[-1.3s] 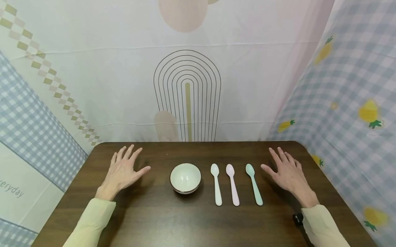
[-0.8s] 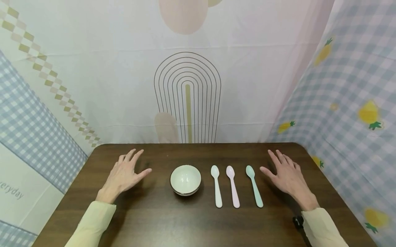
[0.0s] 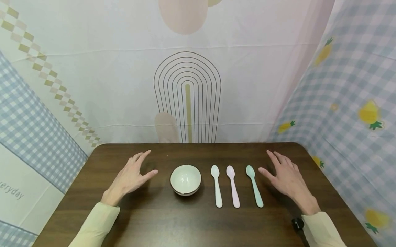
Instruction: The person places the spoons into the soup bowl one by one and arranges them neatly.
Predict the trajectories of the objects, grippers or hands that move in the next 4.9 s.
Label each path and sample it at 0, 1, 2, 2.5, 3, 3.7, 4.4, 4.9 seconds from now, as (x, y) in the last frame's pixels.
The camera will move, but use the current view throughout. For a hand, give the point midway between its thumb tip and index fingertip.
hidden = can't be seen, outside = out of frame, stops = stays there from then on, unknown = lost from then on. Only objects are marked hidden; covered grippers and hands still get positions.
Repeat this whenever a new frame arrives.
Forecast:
left hand: (155, 160) (173, 171) (183, 178) stops
right hand: (264, 159) (259, 163) (251, 165) (245, 170) (239, 176) (232, 181) (224, 192) (222, 197)

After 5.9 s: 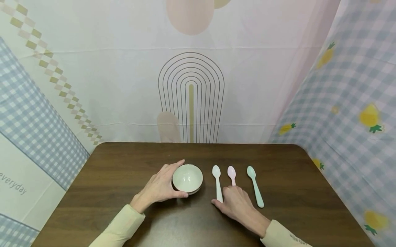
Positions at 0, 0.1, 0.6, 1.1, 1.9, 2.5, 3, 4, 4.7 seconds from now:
white plastic spoon: (218, 187) (218, 187) (218, 187) (218, 187) (215, 186) (216, 184) (217, 182) (218, 180) (219, 177)
right hand: (220, 202) (220, 202) (221, 201) (221, 199) (223, 199) (224, 196) (223, 191) (226, 184) (228, 180)

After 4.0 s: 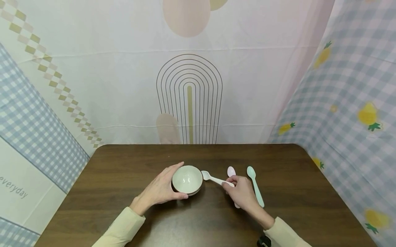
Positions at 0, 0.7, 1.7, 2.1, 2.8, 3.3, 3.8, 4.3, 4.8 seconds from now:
white plastic spoon: (218, 180) (219, 178) (221, 174) (220, 174) (215, 175) (211, 178) (208, 181) (204, 182) (202, 182)
right hand: (226, 184) (228, 181) (230, 177) (229, 176) (225, 177) (221, 180) (217, 182) (214, 182) (211, 182)

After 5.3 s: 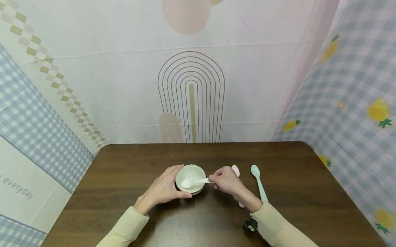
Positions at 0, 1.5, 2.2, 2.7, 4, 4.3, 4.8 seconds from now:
right hand: (213, 182) (210, 178) (217, 176) (223, 176) (232, 187) (234, 189) (236, 190)

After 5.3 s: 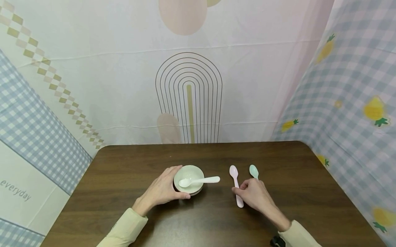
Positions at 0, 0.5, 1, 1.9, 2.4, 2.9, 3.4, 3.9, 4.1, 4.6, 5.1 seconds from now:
right hand: (237, 192) (239, 195) (239, 196) (239, 198) (238, 198) (240, 197) (241, 199) (241, 198) (242, 198) (242, 197) (243, 195)

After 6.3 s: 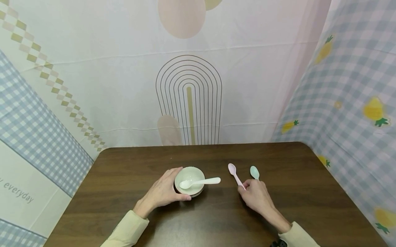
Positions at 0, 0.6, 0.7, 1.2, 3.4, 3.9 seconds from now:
pink plastic spoon: (239, 181) (239, 180) (239, 179) (239, 178) (236, 172) (234, 172)
right hand: (242, 189) (242, 186) (242, 185) (243, 183) (242, 175) (239, 174)

